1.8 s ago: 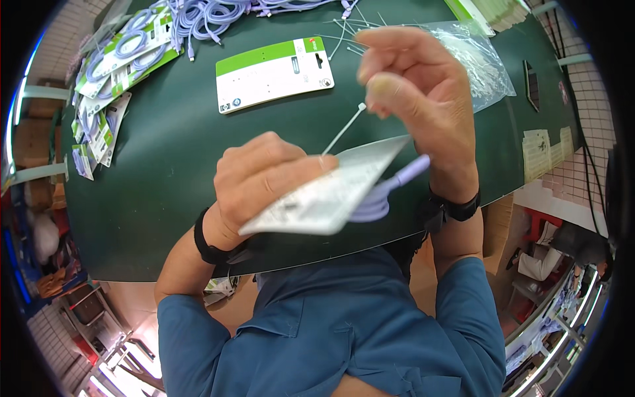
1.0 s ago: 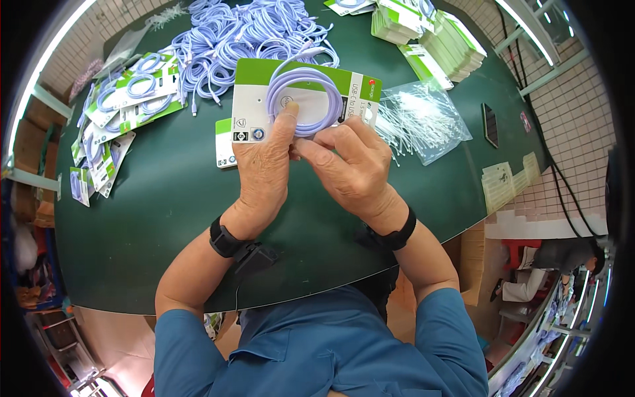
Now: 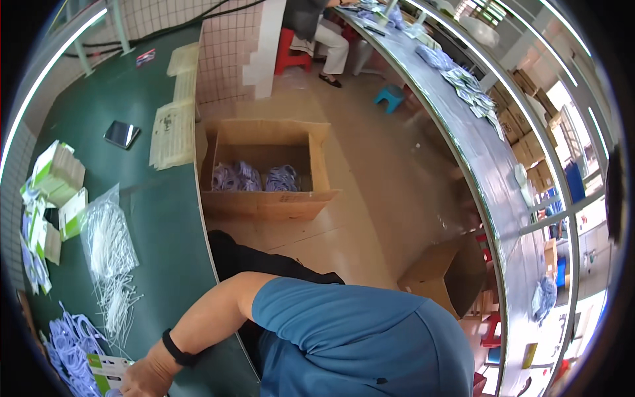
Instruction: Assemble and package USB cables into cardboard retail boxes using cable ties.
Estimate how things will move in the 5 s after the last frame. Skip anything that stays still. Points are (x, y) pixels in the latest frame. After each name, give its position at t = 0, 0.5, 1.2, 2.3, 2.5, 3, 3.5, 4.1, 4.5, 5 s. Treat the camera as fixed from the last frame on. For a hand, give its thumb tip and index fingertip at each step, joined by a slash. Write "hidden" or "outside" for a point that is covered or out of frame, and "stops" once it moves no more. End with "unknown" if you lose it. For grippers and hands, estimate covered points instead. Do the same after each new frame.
green and white packaging card: (111, 377) outside (117, 396) outside (118, 396) (118, 393) (120, 388) (122, 383) (122, 380) (119, 386)
coiled lavender USB cable: (114, 393) outside (116, 394) (118, 394) (117, 394) (118, 391) (119, 385) (122, 382) (122, 377) (121, 383)
white cable tie: hidden hidden outside outside outside outside outside (115, 378) (143, 392) (146, 395)
left hand: (136, 375)/(124, 381) (142, 387)/(134, 388) outside outside outside outside outside/(120, 393) (129, 390)/(124, 385) (134, 389)/(129, 384) (131, 393)/(124, 388)
right hand: outside outside (151, 395)/outside outside outside outside outside (124, 374)/(118, 384) (137, 378)/(132, 396) (140, 387)/(136, 394)

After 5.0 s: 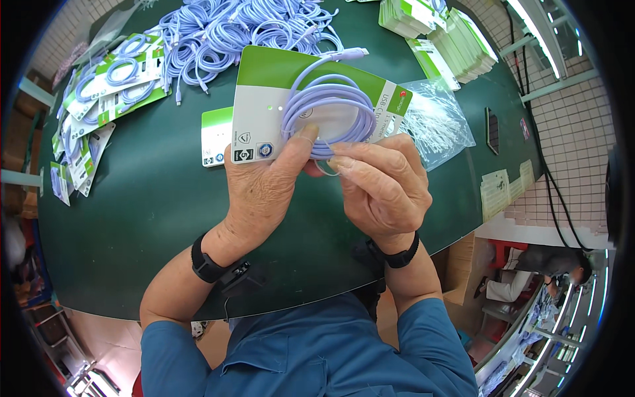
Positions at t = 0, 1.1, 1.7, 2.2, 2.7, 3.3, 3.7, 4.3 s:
green and white packaging card: (319, 107) (318, 109) (321, 112) (320, 115) (340, 125) (348, 146) (346, 148) (340, 155)
coiled lavender USB cable: (327, 115) (327, 116) (328, 113) (324, 114) (334, 123) (349, 152) (350, 155) (339, 158)
white cable tie: (328, 173) (322, 175) (318, 165) (316, 162) (313, 162) (322, 182) (318, 176) (340, 187)
left hand: (310, 129)/(308, 110) (310, 128)/(306, 106) (312, 133)/(313, 128) (312, 135)/(312, 129) (317, 134)/(313, 105) (335, 158)/(330, 122) (331, 157)/(315, 96) (338, 188)/(330, 139)
right hand: (334, 160)/(342, 161) (328, 161)/(334, 162) (327, 152)/(328, 150) (328, 153)/(327, 145) (392, 123)/(375, 105) (371, 162)/(350, 135) (355, 158)/(337, 136) (322, 160)/(324, 127)

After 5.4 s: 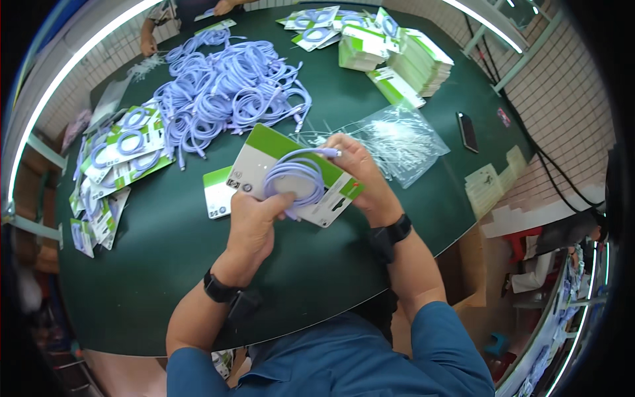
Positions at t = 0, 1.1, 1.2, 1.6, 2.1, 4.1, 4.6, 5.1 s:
green and white packaging card: (294, 177) (279, 208) (279, 208) (277, 207) (274, 205) (288, 213) (288, 213) (294, 219)
coiled lavender USB cable: (295, 181) (274, 214) (274, 213) (273, 210) (275, 208) (287, 220) (287, 219) (292, 225)
white cable tie: (292, 209) hidden hidden hidden hidden (277, 203) (277, 203) (284, 204)
left hand: (291, 196)/(287, 180) (263, 213)/(265, 182) (265, 212)/(268, 183) (259, 208)/(266, 190) (260, 210)/(262, 200) (271, 219)/(271, 217) (270, 219)/(270, 217) (273, 224)/(275, 222)
right hand: (332, 149)/(324, 153) (288, 204)/(291, 184) (286, 206)/(288, 187) (286, 201)/(293, 194) (289, 205)/(296, 198) (322, 169)/(329, 167) (327, 164)/(332, 162) (337, 158)/(337, 156)

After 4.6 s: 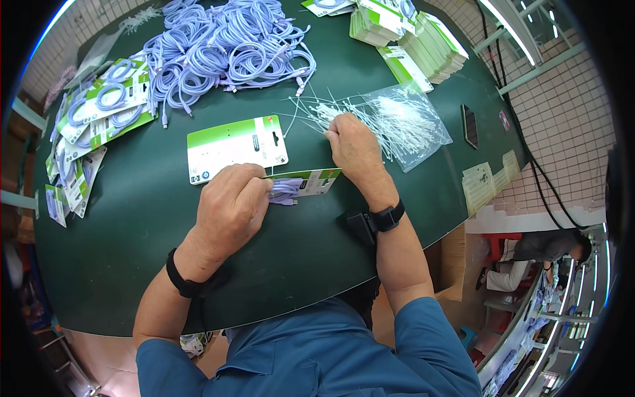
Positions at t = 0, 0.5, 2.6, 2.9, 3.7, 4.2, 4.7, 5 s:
green and white packaging card: (284, 184) (290, 191) (290, 198) (287, 191) stops
coiled lavender USB cable: (283, 191) (287, 197) (288, 204) (286, 197) stops
white cable tie: hidden (344, 128) (313, 137) (301, 129) (303, 130) (284, 138) (281, 143) (281, 144)
left hand: (262, 189)/(264, 186) (265, 195)/(268, 193) (268, 203)/(270, 200) (266, 196)/(268, 192) (266, 191)/(268, 187) stops
right hand: (328, 134)/(333, 133) (340, 129)/(340, 127) (307, 146)/(299, 143) (304, 145)/(300, 146) (299, 133)/(297, 140) (276, 147)/(278, 152) (273, 154)/(278, 158) (273, 161)/(277, 162)

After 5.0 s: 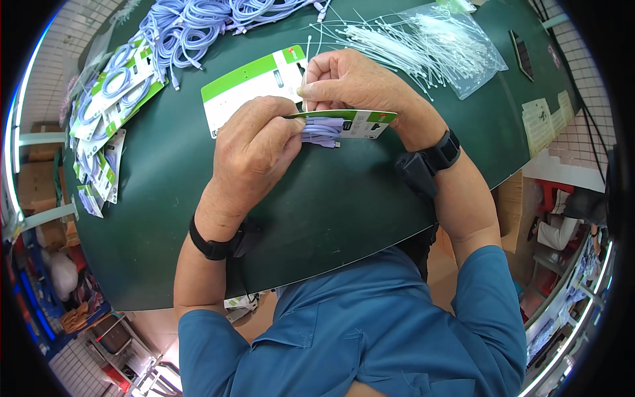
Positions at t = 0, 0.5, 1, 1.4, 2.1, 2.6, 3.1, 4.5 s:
green and white packaging card: (322, 123) (323, 125) (321, 129) (325, 130) (310, 141) (311, 143) (316, 147) (312, 149)
coiled lavender USB cable: (320, 131) (321, 132) (322, 135) (327, 136) (306, 142) (309, 143) (316, 146) (311, 149)
white cable tie: (306, 75) (307, 91) (318, 142) (326, 131) (297, 104) (296, 98) (298, 95) (300, 125)
right hand: (300, 96)/(306, 96) (304, 92)/(305, 99) (306, 100)/(308, 107) (317, 107)/(314, 110) (316, 128)/(303, 103) (300, 107)/(302, 101) (298, 91)/(303, 87) (322, 136)/(297, 132)

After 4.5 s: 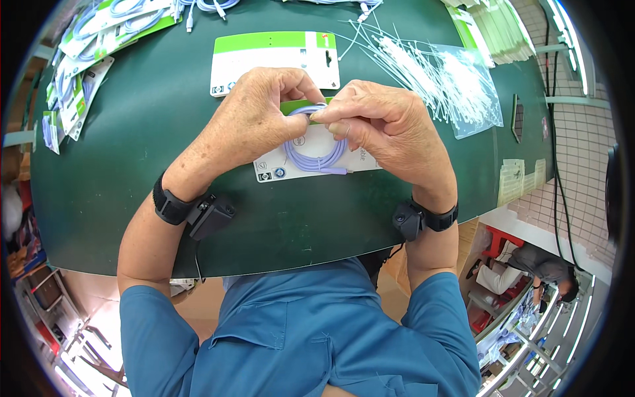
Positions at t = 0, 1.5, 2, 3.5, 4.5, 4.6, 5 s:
green and white packaging card: (316, 139) (312, 131) (311, 133) (332, 144) (333, 144) (333, 143) (340, 144)
coiled lavender USB cable: (315, 139) (305, 131) (305, 132) (319, 151) (327, 152) (327, 150) (333, 154)
white cable tie: (319, 111) (322, 107) (314, 107) (321, 140) (320, 115) (320, 113) (319, 104)
left hand: (299, 117)/(310, 104) (289, 108)/(306, 94) (287, 110)/(303, 96) (296, 134)/(318, 121) (295, 142)/(315, 136) (296, 141)/(321, 136) (301, 145)/(337, 137)
right hand: (336, 129)/(317, 117) (324, 122)/(333, 130) (324, 130)/(319, 127) (323, 98)/(319, 108) (297, 117)/(307, 127) (301, 106)/(308, 118) (316, 85)/(323, 98)

